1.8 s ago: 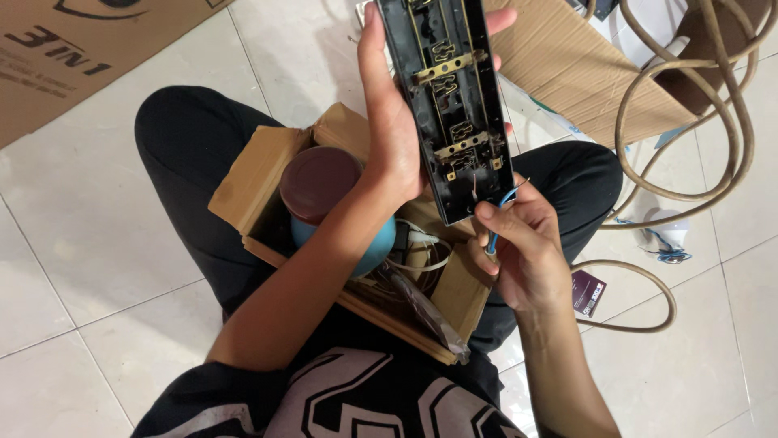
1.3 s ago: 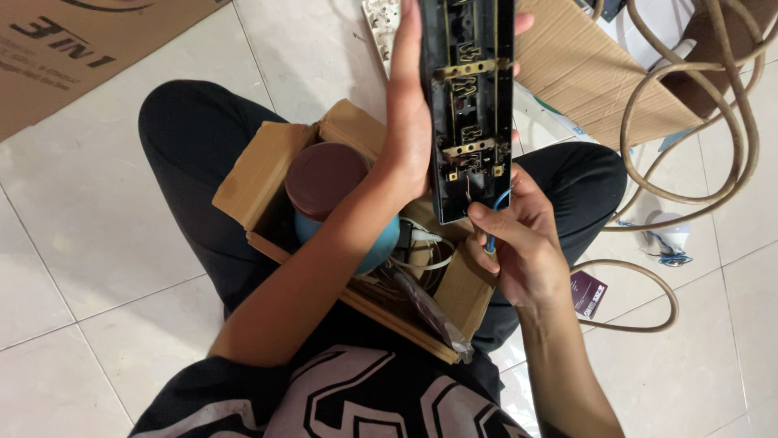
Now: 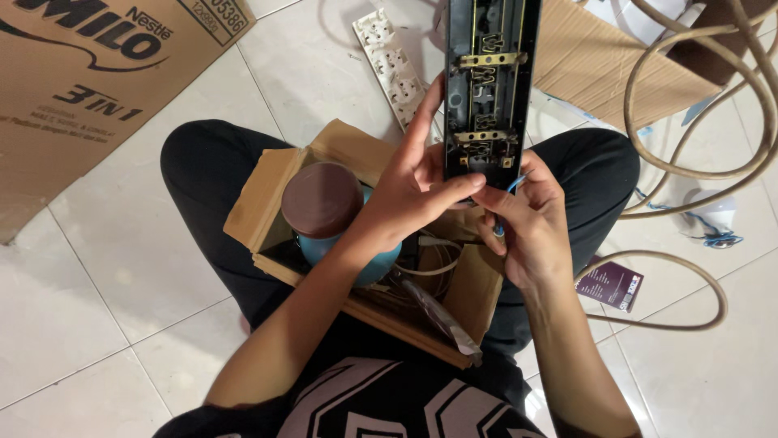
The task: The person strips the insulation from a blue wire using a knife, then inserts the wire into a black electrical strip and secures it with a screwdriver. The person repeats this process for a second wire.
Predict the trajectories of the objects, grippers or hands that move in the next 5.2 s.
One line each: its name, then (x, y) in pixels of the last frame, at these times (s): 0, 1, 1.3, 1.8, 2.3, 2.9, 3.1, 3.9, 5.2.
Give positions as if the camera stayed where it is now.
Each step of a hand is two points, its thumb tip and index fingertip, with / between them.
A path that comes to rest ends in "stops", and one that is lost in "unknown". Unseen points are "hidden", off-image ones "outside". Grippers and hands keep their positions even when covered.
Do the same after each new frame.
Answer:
black power strip base: (489, 79) (454, 72) (454, 73) (415, 60) (412, 58) (390, 57) (403, 53) (425, 62) (374, 23)
beige power cable with blue wire end: (498, 236) (491, 216) (476, 214) (484, 220) (486, 212) (474, 192) (467, 193) (468, 221) (477, 200)
left hand: (476, 185)/(439, 81) (466, 161)/(408, 78) (450, 158)/(404, 85) (446, 139)/(379, 63) (440, 141)/(370, 60) (456, 156)/(358, 78) (448, 149)/(364, 79) (444, 143)/(379, 81) (444, 141)/(420, 86)
right hand: (483, 191)/(495, 165) (491, 205)/(496, 210) (473, 199)/(478, 202) (511, 196)/(501, 187) (501, 181)/(488, 186) (470, 179)/(479, 184) (469, 185)/(476, 190) (472, 191)/(475, 199) (514, 133)/(487, 154)

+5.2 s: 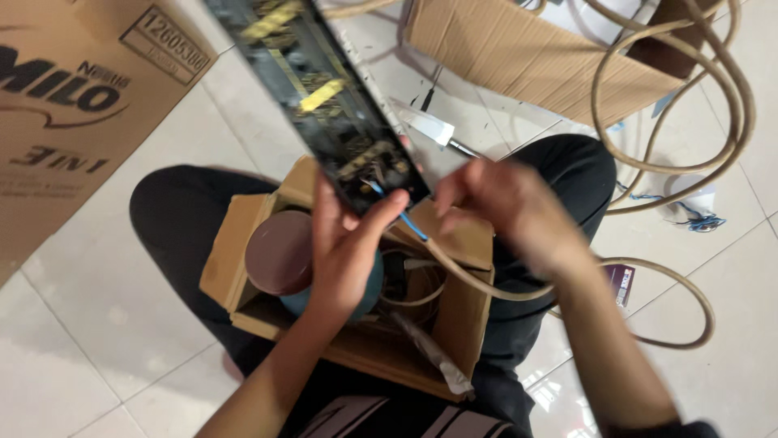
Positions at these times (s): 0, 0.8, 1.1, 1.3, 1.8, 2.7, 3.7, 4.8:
black power strip base: (310, 88) (236, 41) (235, 63) (229, 60) (256, 90) (328, 125) (331, 129) (334, 130)
beige power cable with blue wire end: (440, 253) (441, 211) (434, 212) (432, 216) (414, 234) (433, 258) stops
white power strip cover: hidden (352, 74) (306, 119) stops
small black cable clamp with screw: hidden (408, 116) (408, 116) hidden hidden (438, 220) (389, 230) (381, 229)
left hand: (399, 195)/(369, 141) (393, 173)/(341, 119) (382, 173)/(322, 121) (380, 173)/(327, 124) (371, 181)/(330, 133) (394, 200)/(360, 145) (386, 202)/(360, 157) (384, 198)/(360, 158)
right hand: (475, 171)/(453, 192) (374, 132)/(382, 129) (388, 119)/(386, 119) (378, 162)/(383, 149) (440, 139)/(441, 125) (439, 224)/(459, 211) (404, 228)/(416, 206) (401, 229)/(382, 218)

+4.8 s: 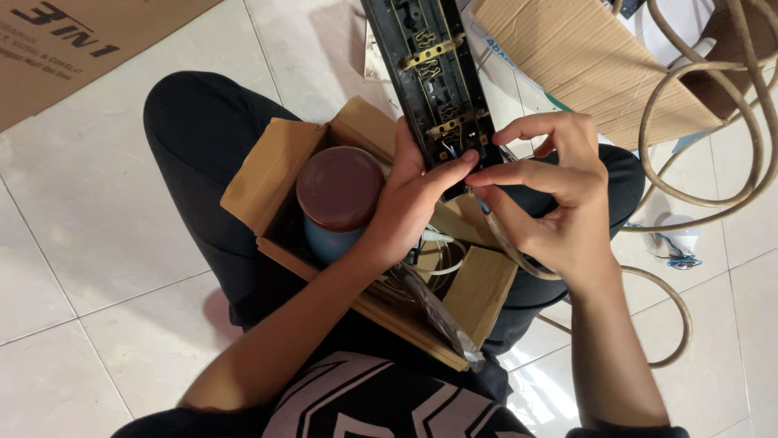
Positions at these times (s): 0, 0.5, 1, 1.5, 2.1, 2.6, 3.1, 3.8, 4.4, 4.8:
black power strip base: (432, 71) (438, 70) (434, 63) (418, 33) (429, 40) (432, 50) (434, 49) (456, 59) (485, 61) (479, 58)
beige power cable with blue wire end: (496, 226) (499, 226) (507, 229) (513, 222) (521, 217) (523, 225) (525, 223) (503, 246) (517, 236) (513, 234)
black-handled screwdriver: (480, 69) (480, 69) (480, 69) (480, 69) (480, 69) (480, 69) (526, 158) (611, 321) (654, 334) (599, 236)
left hand: (466, 157)/(443, 110) (479, 174)/(450, 116) (477, 173)/(452, 123) (477, 177)/(460, 121) (487, 181)/(464, 116) (490, 184)/(465, 114) (492, 186)/(464, 110) (500, 190)/(476, 115) (502, 192)/(490, 96) (497, 195)/(481, 106)
right hand: (483, 192)/(478, 175) (486, 190)/(486, 171) (493, 186)/(501, 159) (494, 190)/(505, 162) (498, 187)/(507, 160) (496, 109)/(493, 105) (483, 76)/(491, 97) (582, 320)/(607, 318) (569, 309)/(602, 318) (500, 219)/(552, 227)

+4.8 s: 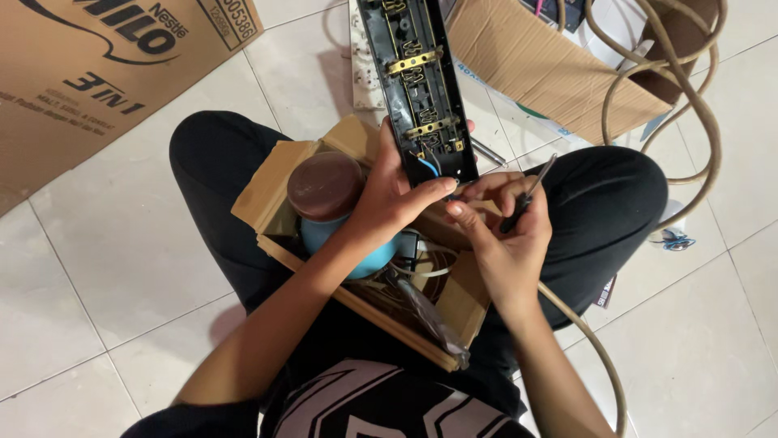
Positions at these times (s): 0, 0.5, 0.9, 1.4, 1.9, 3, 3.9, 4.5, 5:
black power strip base: (416, 73) (409, 84) (405, 90) (403, 95) (402, 96) (496, 99) (492, 110) (497, 118) (492, 120)
beige power cable with blue wire end: (468, 217) (453, 212) (448, 220) (451, 226) (453, 226) (478, 253) (491, 256) (491, 239) (491, 247)
black-handled screwdriver: (525, 198) (513, 208) (508, 215) (508, 198) (527, 206) (550, 260) (568, 259) (547, 268) (547, 276)
small black cable clamp with screw: hidden hidden (434, 203) (428, 197) (447, 214) (481, 244) (515, 222) (485, 248) (484, 259)
left hand: (450, 184)/(426, 112) (435, 168)/(422, 131) (429, 162)/(414, 128) (429, 161)/(415, 135) (437, 169)/(420, 138) (501, 188)/(487, 137) (507, 195)/(490, 144) (508, 199)/(491, 141) (512, 221)/(488, 142)
right hand: (454, 204)/(500, 206) (445, 192)/(493, 208) (446, 199)/(487, 217) (444, 193)/(486, 205) (457, 209)/(500, 218) (489, 247)/(521, 269) (520, 223)/(546, 255) (494, 251)/(526, 279) (492, 264)/(527, 291)

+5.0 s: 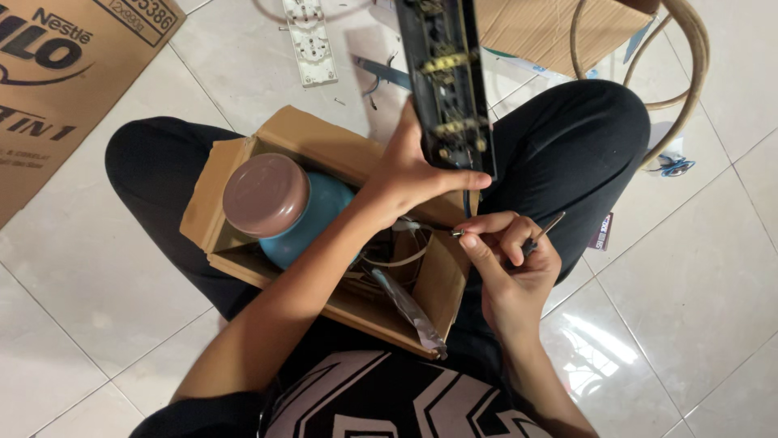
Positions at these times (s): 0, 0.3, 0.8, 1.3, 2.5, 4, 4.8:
black power strip base: (446, 71) (442, 70) (439, 71) (434, 70) (430, 55) (429, 67) (424, 66)
beige power cable with blue wire end: (469, 217) (465, 216) (462, 216) (464, 215) (482, 229) (471, 231) (471, 231)
black-handled screwdriver: (534, 241) (530, 233) (528, 232) (533, 231) (652, 148) (522, 143) (533, 149)
small black cable clamp with screw: (458, 232) (454, 228) (452, 229) (457, 226) (596, 120) (588, 105) (588, 105)
left hand: (488, 183)/(449, 97) (482, 174)/(433, 83) (473, 167)/(434, 85) (477, 168)/(435, 93) (470, 154)/(445, 98) (458, 164)/(431, 103) (453, 166)/(424, 102)
right hand: (468, 237)/(511, 261) (466, 234)/(508, 256) (464, 233)/(509, 254) (470, 232)/(512, 257) (600, 125)/(617, 142) (467, 149)/(483, 148) (468, 151)/(505, 163)

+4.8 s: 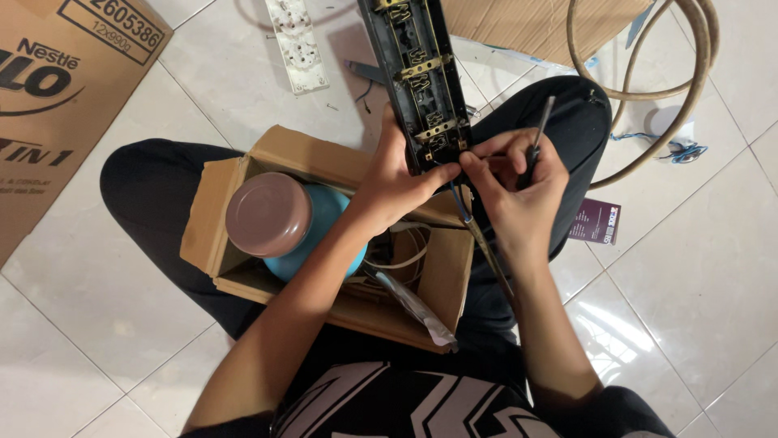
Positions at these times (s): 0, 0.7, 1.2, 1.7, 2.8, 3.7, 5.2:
black-handled screwdriver: (535, 148) (515, 170) (508, 169) (514, 149) (514, 181) (511, 183) (525, 170)
right hand: (469, 153)/(507, 164) (463, 193)/(501, 189) (459, 195)/(497, 191) (456, 152)/(474, 147) (466, 210)/(510, 206) (466, 212)/(505, 209) (465, 174)/(490, 182)

